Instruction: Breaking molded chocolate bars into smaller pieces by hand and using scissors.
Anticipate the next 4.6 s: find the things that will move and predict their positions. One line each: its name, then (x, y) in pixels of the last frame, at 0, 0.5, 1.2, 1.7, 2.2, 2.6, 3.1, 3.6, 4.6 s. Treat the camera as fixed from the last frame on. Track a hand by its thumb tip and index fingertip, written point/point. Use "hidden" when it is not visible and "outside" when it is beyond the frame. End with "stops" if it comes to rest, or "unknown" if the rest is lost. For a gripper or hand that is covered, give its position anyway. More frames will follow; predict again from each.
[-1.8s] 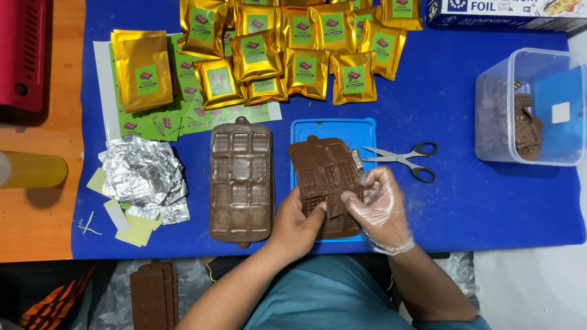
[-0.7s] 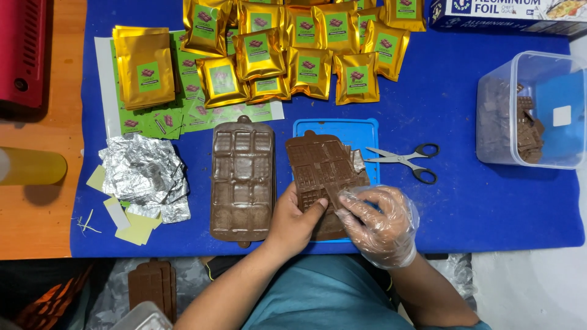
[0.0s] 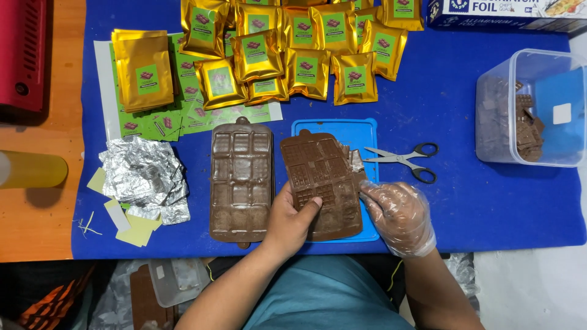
brown silicone chocolate mold: (321, 185) (325, 190) (327, 193) (327, 195) (326, 193) (316, 188) (315, 182) (315, 178) (299, 179)
left hand: (321, 198)/(318, 180) (324, 202)/(320, 183) (326, 199)/(321, 183) (329, 200)/(322, 184) (332, 206)/(324, 182) (320, 199)/(313, 178) (314, 196)/(310, 173) (313, 195)/(311, 171) (306, 196)/(297, 169)
right hand: (364, 191)/(361, 189) (363, 201)/(357, 205) (353, 205)/(352, 213) (350, 210)/(354, 209) (359, 209)/(359, 203) (372, 197)/(359, 181) (347, 200)/(341, 174) (335, 207)/(339, 174) (341, 203)/(338, 184)

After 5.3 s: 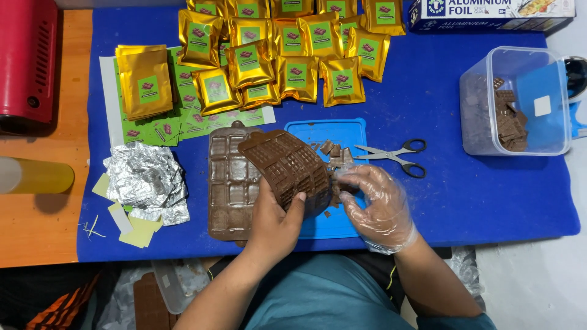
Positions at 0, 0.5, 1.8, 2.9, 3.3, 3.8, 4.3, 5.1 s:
brown silicone chocolate mold: (290, 171) (321, 178) (324, 178) (324, 176) (324, 175) (323, 174) (322, 168) (320, 165)
left hand: (298, 194)/(289, 165) (311, 186)/(310, 164) (310, 208)/(312, 190) (309, 210)/(310, 191) (314, 210)/(314, 200) (305, 205)/(308, 203) (307, 199)/(308, 194) (317, 200)/(306, 166)
right hand: (342, 190)/(335, 181) (352, 182)/(348, 184) (358, 177)/(354, 175) (356, 177)/(352, 175) (356, 175)/(353, 173) (355, 172)/(353, 171) (353, 168)/(355, 166) (353, 167)/(352, 165)

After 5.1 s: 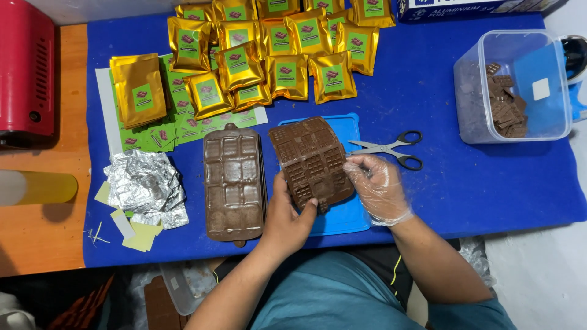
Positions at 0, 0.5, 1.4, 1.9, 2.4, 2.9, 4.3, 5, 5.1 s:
brown silicone chocolate mold: (312, 163) (311, 163) (310, 168) (309, 168) (309, 169) (307, 167) (307, 171) stops
left hand: (310, 198)/(297, 165) (306, 189)/(294, 163) (306, 189)/(295, 171) (305, 191)/(294, 174) (308, 193)/(294, 174) (308, 193)/(292, 174) (322, 192)/(309, 179) (304, 196)/(286, 174) (303, 198)/(283, 170)
right hand: (345, 163)/(344, 161) (344, 175)/(341, 178) (345, 185)/(340, 189) (340, 198)/(339, 192) (336, 197)/(340, 193) (342, 192)/(346, 169) (336, 196)/(335, 188) (346, 181)/(338, 188) (353, 184)/(336, 190)

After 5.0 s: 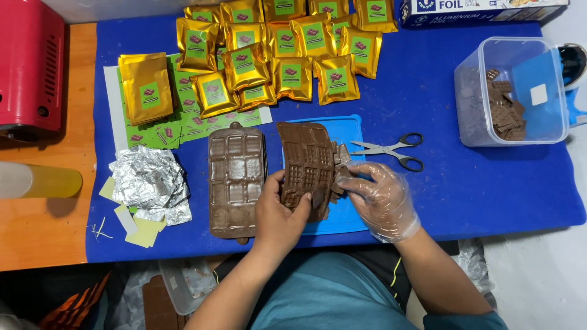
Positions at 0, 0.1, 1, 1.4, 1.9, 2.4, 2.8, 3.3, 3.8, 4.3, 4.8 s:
brown silicone chocolate mold: (307, 171) (307, 170) (319, 167) (319, 169) (324, 170) (319, 171) (319, 173) (315, 174) (320, 185) (341, 180) (352, 184)
left hand: (307, 195)/(290, 173) (306, 196)/(287, 169) (311, 195)/(302, 165) (320, 208)/(314, 178) (343, 215)/(323, 185) (340, 219)/(331, 216) (339, 214)/(336, 203) (314, 215)/(299, 204) (290, 183)/(277, 167) (295, 170)/(295, 160) (304, 174)/(303, 162)
right hand: (349, 180)/(341, 187) (356, 183)/(339, 188) (329, 141)/(296, 139) (327, 146)/(316, 146) (337, 150)/(315, 145) (334, 153)/(314, 150) (332, 154)/(314, 150) (325, 153)/(314, 151) (336, 137)/(324, 142) (359, 139)/(340, 128) (391, 153)/(385, 130)

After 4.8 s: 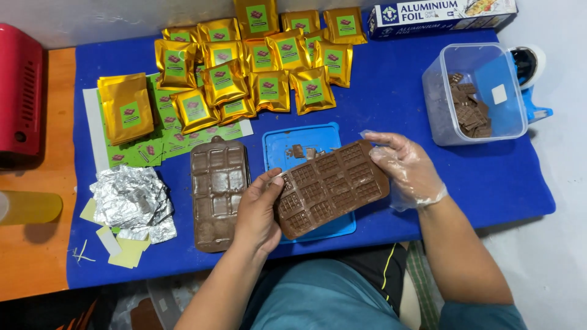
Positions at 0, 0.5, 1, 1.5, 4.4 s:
brown silicone chocolate mold: (330, 188) (410, 208) (421, 202) (429, 198) (429, 198)
empty clear plastic container: (174, 303) (174, 303) (174, 303) (174, 303) (256, 176)
left hand: (284, 182)/(283, 171) (371, 201)/(374, 183) (360, 197)/(364, 179) (310, 193)/(311, 163) (268, 225)/(219, 201)
right hand: (365, 156)/(359, 135) (463, 189)/(461, 177) (477, 185)/(478, 175) (360, 179)/(357, 171) (319, 229)/(338, 161)

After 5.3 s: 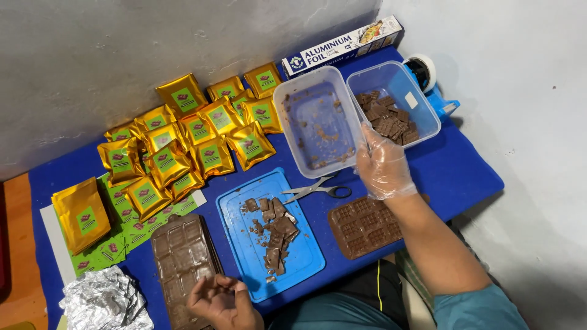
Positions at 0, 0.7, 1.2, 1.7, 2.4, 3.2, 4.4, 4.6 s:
black-handled scissors: (315, 188) (315, 188) (315, 188) (315, 188) (315, 188) (315, 188) (321, 201) (318, 202)
left hand: (239, 286)/(206, 281) (261, 288)/(238, 278) (259, 287)/(240, 276) (259, 290)/(242, 277) (260, 289)/(249, 278) (268, 268)/(260, 247) (269, 274)/(257, 256) (269, 274)/(258, 256)
right hand: (364, 146)/(360, 126) (327, 163)/(335, 152) (334, 180)/(336, 162) (335, 261)/(330, 252) (355, 229)/(341, 224) (304, 232)/(291, 229) (338, 211)/(343, 190) (340, 210)/(345, 194)

